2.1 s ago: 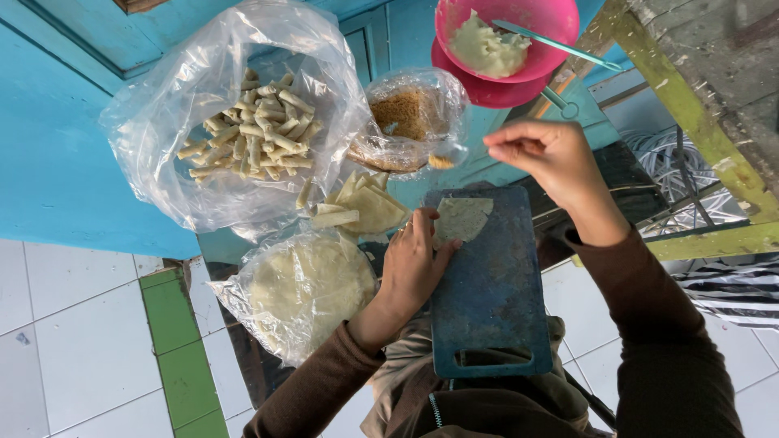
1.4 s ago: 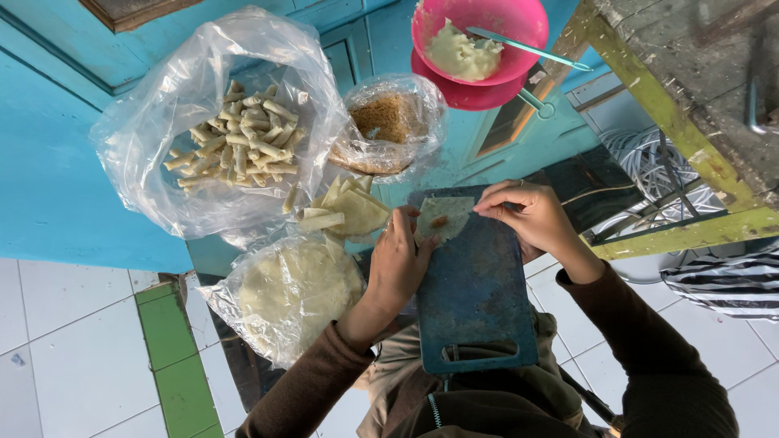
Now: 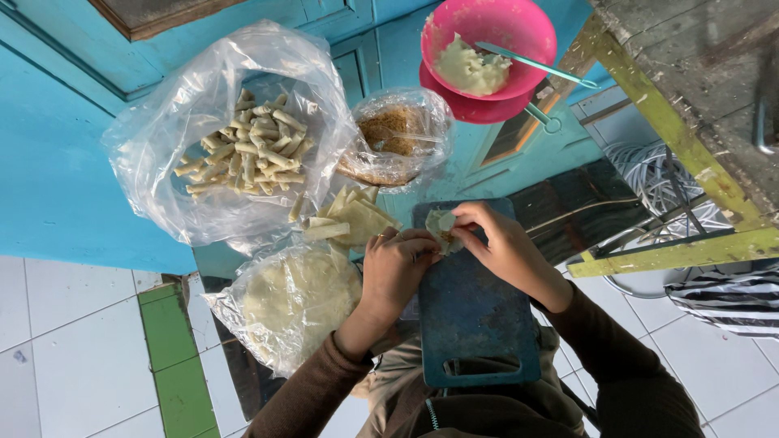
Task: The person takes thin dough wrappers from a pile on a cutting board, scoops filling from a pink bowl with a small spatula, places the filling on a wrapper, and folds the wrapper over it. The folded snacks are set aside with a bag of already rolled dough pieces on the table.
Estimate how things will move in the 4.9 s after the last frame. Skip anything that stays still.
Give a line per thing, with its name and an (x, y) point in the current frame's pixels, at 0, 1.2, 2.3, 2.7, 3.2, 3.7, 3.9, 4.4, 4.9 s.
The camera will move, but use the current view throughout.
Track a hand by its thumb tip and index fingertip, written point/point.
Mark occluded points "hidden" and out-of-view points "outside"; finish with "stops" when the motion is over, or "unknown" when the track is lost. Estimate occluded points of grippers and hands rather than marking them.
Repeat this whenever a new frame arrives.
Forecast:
dough wrapper: (443, 231) (438, 230) (439, 226) (439, 223) (441, 223) (448, 242) (454, 236) (450, 223) (374, 202)
left hand: (436, 255)/(435, 250) (433, 244)/(428, 240) (437, 236)/(425, 235) (436, 237)/(432, 236) (435, 227)/(428, 226) (443, 239)/(430, 237) (441, 236)/(422, 228) (416, 223)/(405, 208) (525, 405)/(561, 383)
right hand: (455, 235)/(459, 211) (448, 260)/(446, 241) (450, 233)/(454, 223) (454, 237)/(447, 228) (452, 228)/(448, 221) (464, 237)/(461, 230) (462, 233)/(462, 220) (462, 229)/(445, 208) (388, 211)/(395, 226)

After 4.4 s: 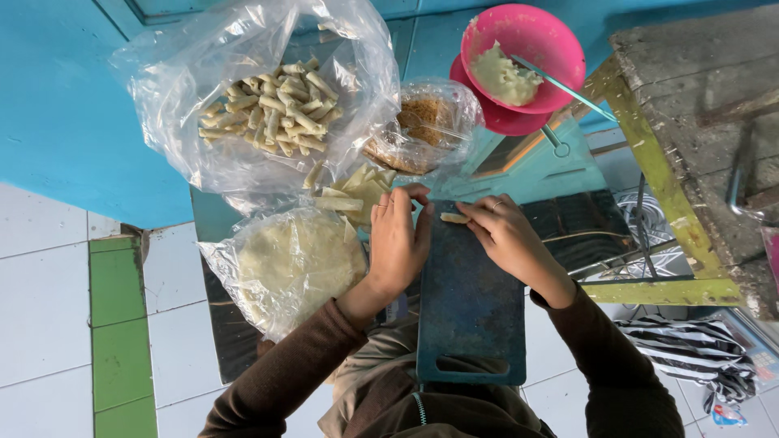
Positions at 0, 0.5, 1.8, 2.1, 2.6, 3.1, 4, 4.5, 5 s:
dark blue cutting board: (472, 294) (474, 298) (485, 230) stops
dough wrapper: (454, 218) (412, 181) hidden hidden hidden hidden hidden hidden hidden
stack of cut dough wrappers: (366, 192) (366, 192) (403, 203) (453, 189) (449, 194) (456, 196) (458, 197) (447, 191) (451, 182)
left hand: (430, 208)/(424, 192) (501, 394)/(538, 377) (393, 199)/(379, 184) (444, 181)/(427, 170) (441, 176)/(439, 168) (441, 180)/(440, 166) (454, 187)/(445, 157) (441, 184)/(425, 156) (453, 203)/(427, 146)
right hand: (468, 224)/(457, 201) (433, 181)/(444, 194) (507, 148)/(504, 137) (490, 173)/(489, 165) (513, 147)/(521, 141) (462, 211)/(474, 190) (467, 183)/(464, 168) (457, 216)/(469, 202) (466, 193)/(470, 187)

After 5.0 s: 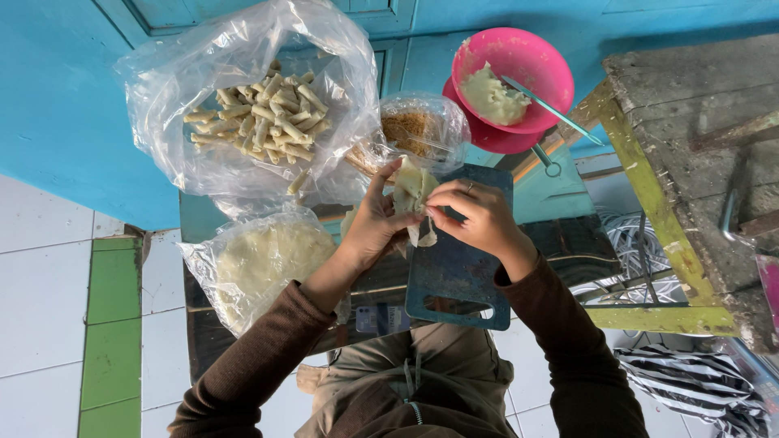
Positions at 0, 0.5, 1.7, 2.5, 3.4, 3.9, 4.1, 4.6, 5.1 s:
stack of cut dough wrappers: (414, 197) (408, 196) (408, 192) (413, 191) (403, 194) (400, 201) (390, 200) stops
left hand: (419, 219)/(399, 161) (417, 217)/(398, 160) (421, 217)/(401, 156) (412, 214)/(398, 160) (409, 208)/(392, 161) (392, 178)/(384, 168) (400, 182)/(400, 176) (396, 181)/(393, 163) (398, 186)/(379, 174)
right hand: (430, 209)/(434, 203) (427, 214)/(430, 205) (435, 205)/(436, 200) (441, 189)/(448, 189) (447, 179)/(453, 167) (443, 142)/(446, 125) (436, 136)/(441, 119) (412, 172)/(411, 163) (406, 181)/(410, 170)

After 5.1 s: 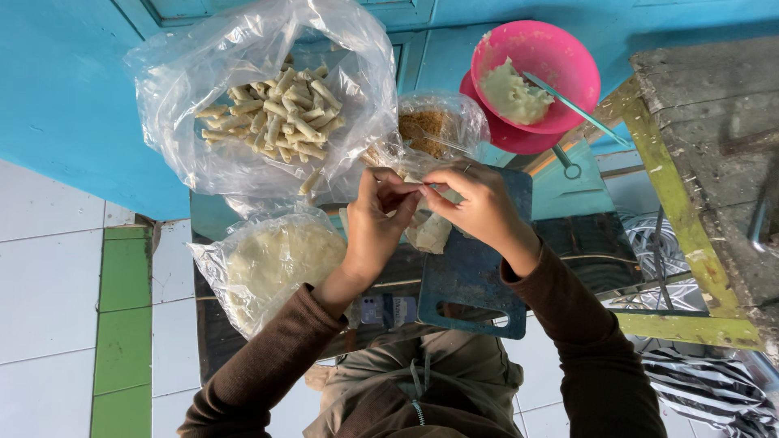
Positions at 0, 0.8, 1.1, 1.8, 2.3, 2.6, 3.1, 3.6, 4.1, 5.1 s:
stack of cut dough wrappers: (425, 227) (425, 227) (425, 227) (425, 227) (425, 227) (425, 227) (425, 227) (425, 227) (425, 227) (391, 193)
left hand: (415, 194)/(395, 182) (409, 194)/(388, 185) (397, 188)/(382, 175) (400, 182)/(416, 177) (402, 182)/(401, 169) (372, 174)/(380, 175) (387, 179)/(381, 176) (380, 177)/(379, 177) (377, 188)/(368, 178) (380, 182)/(372, 150)
right hand: (424, 190)/(429, 179) (425, 185)/(425, 179) (431, 174)/(429, 173) (432, 169)/(437, 154) (420, 184)/(424, 162) (439, 168)/(445, 154) (445, 167)/(439, 166) (464, 168)/(484, 170) (477, 155)/(480, 153) (419, 203)/(416, 162)

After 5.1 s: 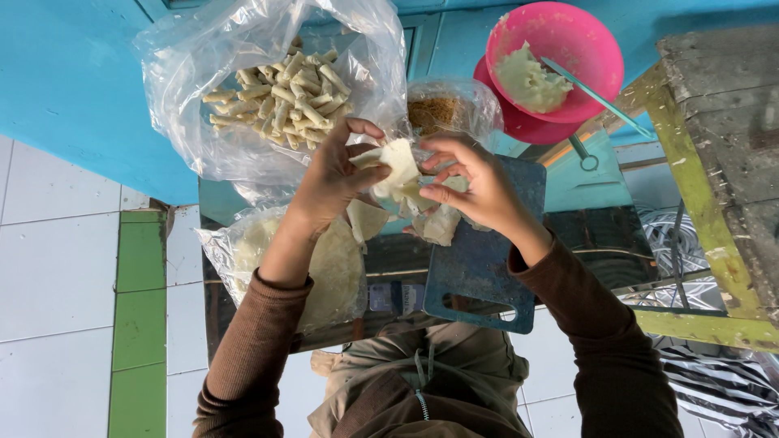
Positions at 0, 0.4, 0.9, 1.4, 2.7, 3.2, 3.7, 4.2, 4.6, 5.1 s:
stack of cut dough wrappers: (396, 180) (415, 183) (415, 195) (388, 204) stops
dough wrapper: hidden (424, 171) (437, 186) (460, 197) (481, 238) (474, 233) stops
left hand: (385, 169)/(378, 136) (401, 168)/(395, 141) (402, 173)/(409, 154) (368, 144)/(367, 134) (459, 240)/(451, 235) (454, 232)/(448, 216) (455, 230)/(447, 215) (457, 234)/(446, 211) stops
right hand: (425, 192)/(423, 149) (436, 173)/(443, 177) (439, 167)/(440, 172) (461, 196)/(481, 183) (493, 205)/(500, 193) (559, 89)/(534, 60) (560, 80)/(525, 71) (504, 215)/(474, 212) (496, 235)/(483, 217) (520, 219)/(470, 209)

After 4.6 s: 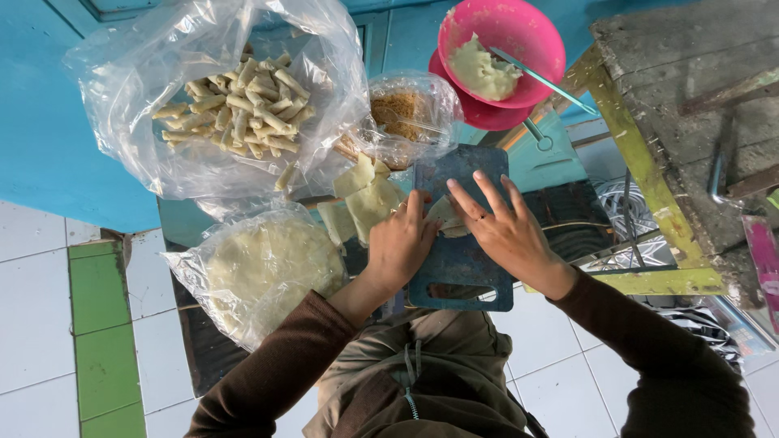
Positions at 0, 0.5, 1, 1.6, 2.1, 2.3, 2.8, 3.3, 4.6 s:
teal spatula: (543, 80) (543, 80) (543, 80) (543, 80) (552, 45) (535, 55) (518, 73) (539, 68) (498, 183)
right hand: (473, 217)/(459, 201) (493, 199)/(446, 194) (480, 208)/(446, 194) (548, 122)/(560, 101) (569, 74)/(575, 48) (575, 79)/(564, 61) (561, 96)/(551, 83) (578, 96)/(573, 81) (538, 187)/(536, 177)

